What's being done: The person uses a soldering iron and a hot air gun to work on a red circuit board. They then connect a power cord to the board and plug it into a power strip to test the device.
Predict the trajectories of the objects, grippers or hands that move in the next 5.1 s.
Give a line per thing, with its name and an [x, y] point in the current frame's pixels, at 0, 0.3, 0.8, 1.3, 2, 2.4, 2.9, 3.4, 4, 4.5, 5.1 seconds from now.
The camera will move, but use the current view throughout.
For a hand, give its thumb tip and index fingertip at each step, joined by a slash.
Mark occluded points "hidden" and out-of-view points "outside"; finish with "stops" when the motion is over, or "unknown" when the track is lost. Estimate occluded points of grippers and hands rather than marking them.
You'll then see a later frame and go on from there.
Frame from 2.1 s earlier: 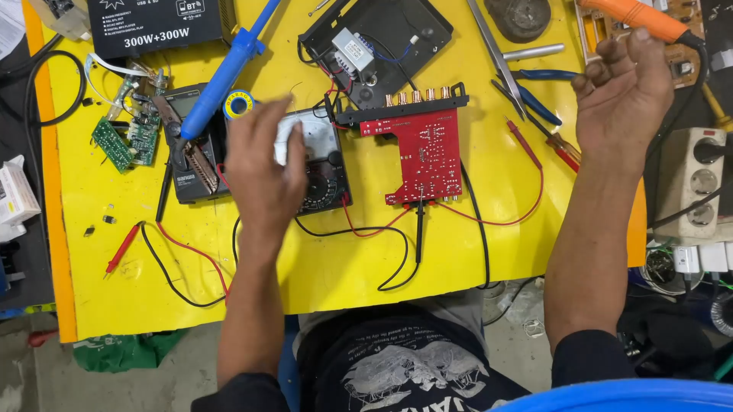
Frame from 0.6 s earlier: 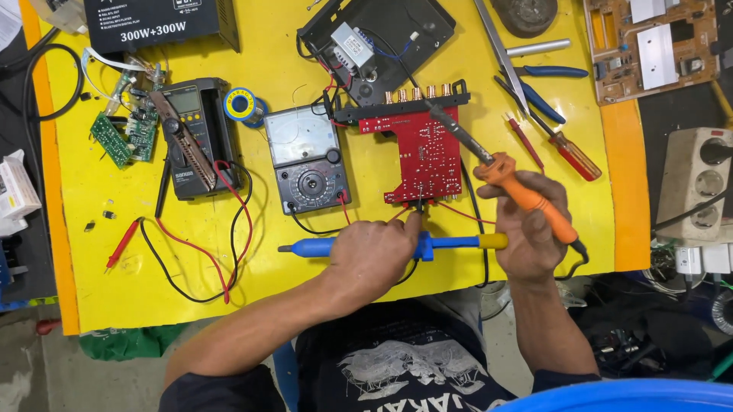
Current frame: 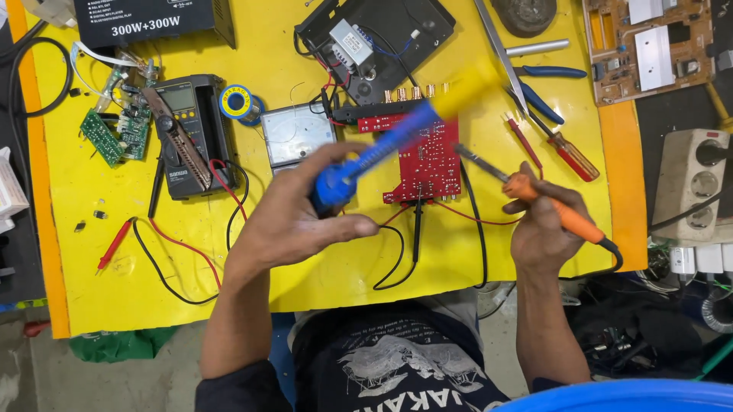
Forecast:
orange soldering iron: [538, 198] [509, 205] [507, 205] [513, 206] [476, 229] [473, 228] [447, 239] [447, 249] [476, 235] [495, 203] [498, 197]
blue and yellow desoldering pump: [361, 166] [262, 150] [252, 165] [257, 165] [261, 174] [261, 172] [265, 172] [254, 173] [244, 168] [252, 171] [258, 170]
left hand: [375, 227]/[370, 154] [276, 174]/[291, 114] [260, 178]/[277, 136] [268, 179]/[287, 136] [280, 189]/[287, 146] [273, 196]/[286, 139] [276, 193]/[290, 137] [260, 191]/[277, 138] [252, 184]/[273, 134] [257, 188]/[274, 137] [265, 188]/[281, 140]
right hand: [541, 196]/[540, 187] [506, 200]/[508, 190] [504, 200]/[504, 192] [513, 203]/[512, 193] [473, 236]/[479, 223] [469, 234]/[475, 223] [435, 237]/[445, 233] [434, 250]/[443, 241] [469, 240]/[473, 230] [495, 203]/[497, 194] [497, 196]/[498, 187]

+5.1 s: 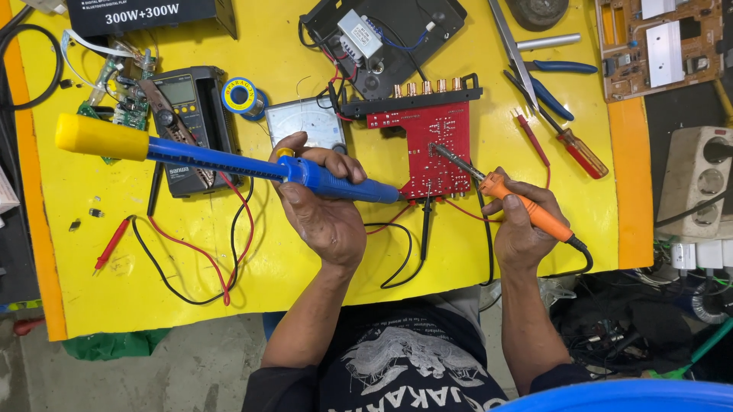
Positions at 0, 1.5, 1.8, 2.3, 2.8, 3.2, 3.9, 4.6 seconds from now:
orange soldering iron: [511, 197] [506, 198] [516, 188] [516, 190] [514, 190] [517, 188] [484, 190] [481, 229]
blue and yellow desoldering pump: [273, 169] [351, 165] [362, 177] stops
left hand: [281, 188]/[295, 138] [393, 184]/[372, 159] [394, 187]/[385, 174] [398, 191]/[388, 178] [398, 194]/[386, 178] [395, 193]/[385, 179] stops
right hand: [509, 196]/[510, 186] [501, 203]/[506, 191] [515, 186]/[513, 179] [516, 187]/[513, 180] [515, 189]/[512, 180] [517, 188]/[517, 177] [474, 208]/[488, 184] [475, 233]/[482, 223]

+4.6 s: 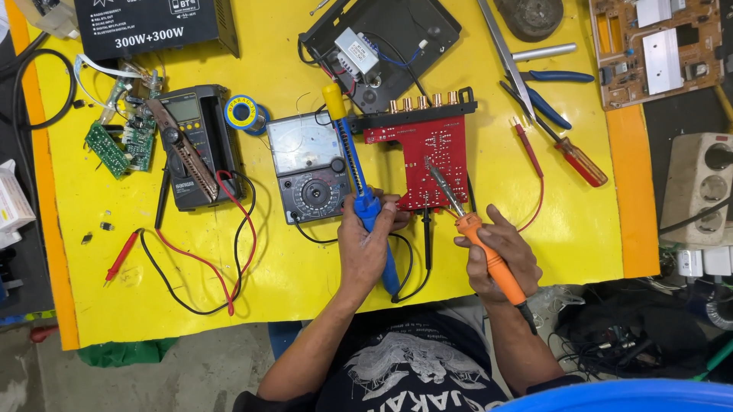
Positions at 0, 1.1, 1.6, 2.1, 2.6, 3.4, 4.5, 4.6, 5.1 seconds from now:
orange soldering iron: [480, 243] [498, 229] [498, 225] [502, 222] [510, 223] [473, 240] [478, 244] [489, 227] [503, 176]
blue and yellow desoldering pump: [363, 197] [364, 201] [364, 201] [364, 201] [365, 201] [366, 201] [370, 203] [371, 203] [363, 155]
left hand: [391, 205]/[382, 196] [392, 211]/[383, 198] [393, 213]/[383, 198] [392, 211]/[383, 198] [392, 212]/[383, 199] [392, 210]/[384, 198] [398, 214]/[391, 200] [400, 215]/[390, 200] [392, 162]/[364, 148]
right hand: [474, 246]/[481, 236] [502, 230]/[503, 218] [501, 225]/[502, 215] [504, 223]/[506, 213] [515, 225]/[515, 214] [467, 247]/[475, 234] [465, 244]/[478, 236] [471, 230]/[486, 220] [471, 191]/[506, 168]

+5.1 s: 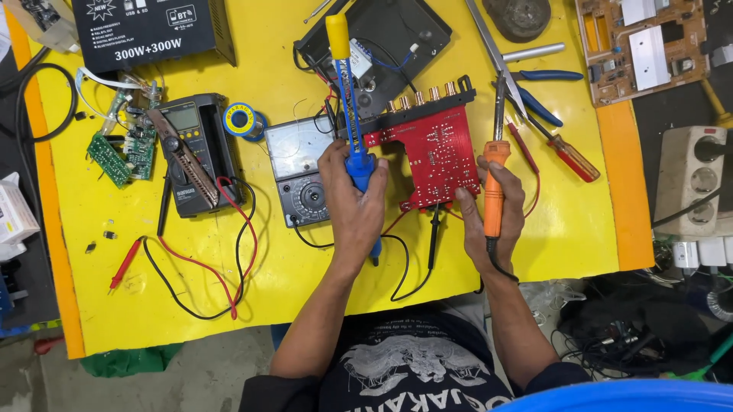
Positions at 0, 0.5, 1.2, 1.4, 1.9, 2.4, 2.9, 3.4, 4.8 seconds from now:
orange soldering iron: [495, 172] [499, 169] [493, 175] [494, 176] [514, 181] [540, 199] [530, 209] [522, 209] [509, 207]
blue and yellow desoldering pump: [357, 156] [383, 152] [391, 157] [394, 158] [388, 161] [387, 162] [380, 163] [380, 166] [391, 161]
left hand: [385, 161]/[358, 149] [409, 167]/[398, 152] [430, 178]/[416, 159] [429, 181]/[411, 160] [430, 185]/[408, 155] [420, 179]/[402, 155] [415, 184]/[399, 153] [415, 183]/[398, 153] [425, 180]/[400, 149]
right hand: [464, 188]/[497, 164] [470, 185]/[494, 167] [468, 189]/[488, 172] [466, 190]/[490, 173] [480, 196]/[515, 177] [547, 189]/[547, 187] [535, 204]/[541, 199] [527, 205]/[532, 200] [499, 209]/[514, 203]

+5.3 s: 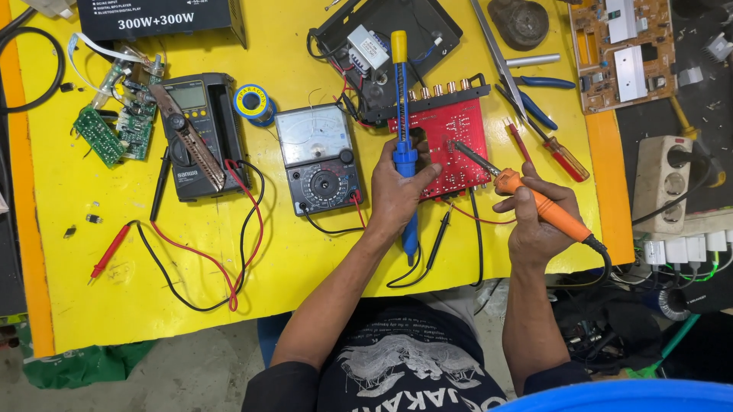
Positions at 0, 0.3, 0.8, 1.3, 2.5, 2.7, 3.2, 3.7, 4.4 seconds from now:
orange soldering iron: [525, 193] [507, 206] [477, 216] [474, 215] [516, 200] [512, 214] [478, 225] [474, 222] [495, 218]
blue and yellow desoldering pump: [404, 150] [407, 149] [408, 151] [408, 151] [413, 163] [392, 133] [394, 105] [394, 106] [382, 111]
left hand: [440, 169]/[412, 142] [443, 170]/[414, 141] [436, 171]/[418, 143] [437, 172]/[418, 144] [431, 176]/[413, 148] [398, 156]/[384, 121] [383, 139]/[376, 106] [386, 139]/[378, 104] [390, 139]/[372, 102]
right hand: [523, 190]/[527, 185] [491, 203]/[502, 199] [467, 215]/[470, 210] [464, 212]/[466, 207] [505, 204]/[522, 192] [505, 220]/[521, 208] [469, 222]/[476, 217] [464, 220]/[470, 212] [483, 213]/[495, 209]

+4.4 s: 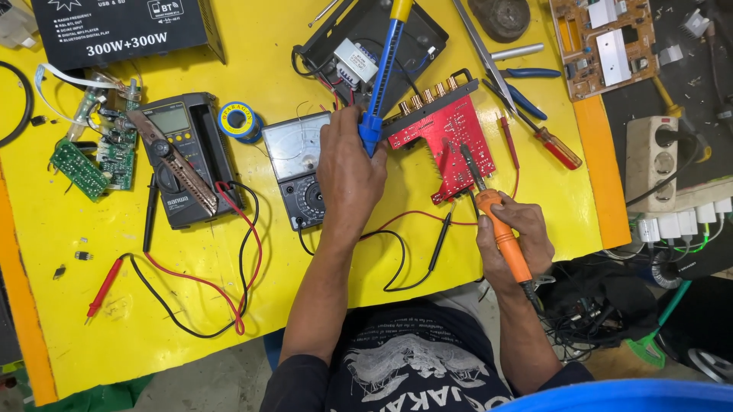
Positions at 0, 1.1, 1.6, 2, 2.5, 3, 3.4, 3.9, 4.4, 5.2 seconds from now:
orange soldering iron: [496, 219] [468, 219] [461, 219] [477, 219] [512, 221] [599, 166] [651, 43] [614, 11] [621, 20] [621, 20]
blue and yellow desoldering pump: [372, 119] [372, 121] [371, 122] [369, 123] [372, 126] [372, 126] [325, 143] [255, 166] [268, 119] [264, 162]
red circuit board: [451, 140] [451, 139] [451, 140] [452, 139] [454, 139] [454, 138] [455, 136] [455, 136] [450, 138] [437, 161]
left hand: [382, 147]/[361, 111] [381, 149]/[362, 114] [382, 150]/[361, 115] [382, 150]/[360, 114] [383, 149]/[358, 113] [381, 146]/[359, 118] [355, 147]/[334, 132] [274, 175]/[234, 150] [279, 149]/[250, 107] [328, 133]/[393, 132]
right hand: [483, 214]/[496, 209] [459, 214]/[471, 212] [456, 215]/[466, 210] [472, 216]/[484, 214] [496, 216]/[510, 212] [585, 159]/[598, 152] [633, 33]/[633, 31] outside/[578, 2] [458, 122]/[462, 119] [449, 166]/[449, 174]

